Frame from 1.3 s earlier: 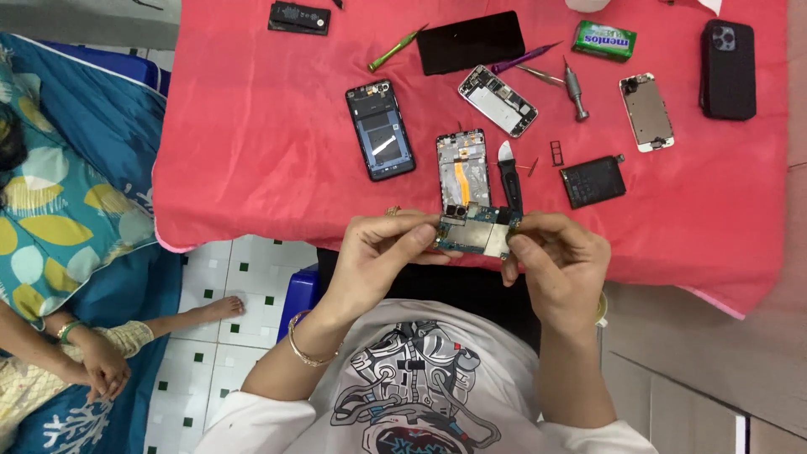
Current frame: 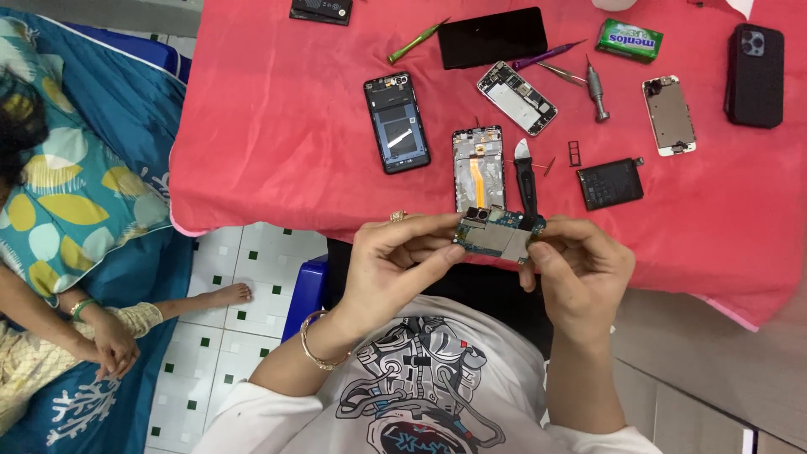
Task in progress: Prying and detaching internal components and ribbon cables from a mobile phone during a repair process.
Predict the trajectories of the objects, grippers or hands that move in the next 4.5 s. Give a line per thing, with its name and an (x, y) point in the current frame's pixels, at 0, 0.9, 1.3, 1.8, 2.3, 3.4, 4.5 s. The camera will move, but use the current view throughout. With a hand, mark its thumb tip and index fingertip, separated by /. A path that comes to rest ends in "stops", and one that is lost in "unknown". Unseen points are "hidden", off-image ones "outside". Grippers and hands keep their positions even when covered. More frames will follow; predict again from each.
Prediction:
phone motherboard with metal shields: (497, 236) (497, 238) (495, 235) (488, 256) (494, 283) (527, 308) (500, 302)
left hand: (457, 256)/(457, 218) (459, 250)/(460, 229) (455, 241)/(461, 217) (458, 250)/(467, 242) (447, 282)/(465, 293) (470, 321)/(490, 321) (479, 319)/(487, 331)
right hand: (536, 244)/(539, 234) (533, 246)/(537, 238) (529, 245)/(531, 237) (511, 250)/(517, 241) (523, 263)/(533, 261) (530, 276)/(534, 264) (556, 260)/(559, 184)

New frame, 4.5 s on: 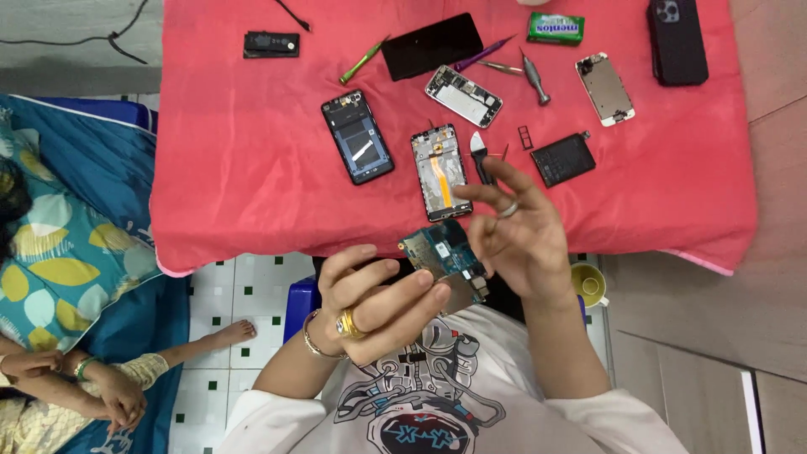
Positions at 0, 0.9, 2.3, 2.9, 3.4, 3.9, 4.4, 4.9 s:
phone motherboard with metal shields: (444, 265) (330, 147) (391, 130) (401, 147) (395, 157) stops
wide black phone battery: (562, 159) (562, 159) (579, 163) (560, 175) (541, 221) (516, 243) (494, 241) (495, 246)
phone frame with orange ribbon cable: (441, 173) (437, 162) (413, 177) stops
left hand: (436, 288)/(444, 297) (332, 153)/(319, 151) (389, 141)/(371, 147) (398, 154)/(382, 155) (514, 265)/(522, 234) (485, 293)/(496, 285) (465, 274)/(466, 268) (462, 303)/(463, 247)
right hand: (502, 226)/(494, 160) (452, 178)/(463, 171) (583, 171)/(588, 149) (556, 187)/(559, 172) (530, 234)/(530, 209) (525, 247)/(516, 229) (487, 250)/(495, 235) (495, 276)/(505, 266)

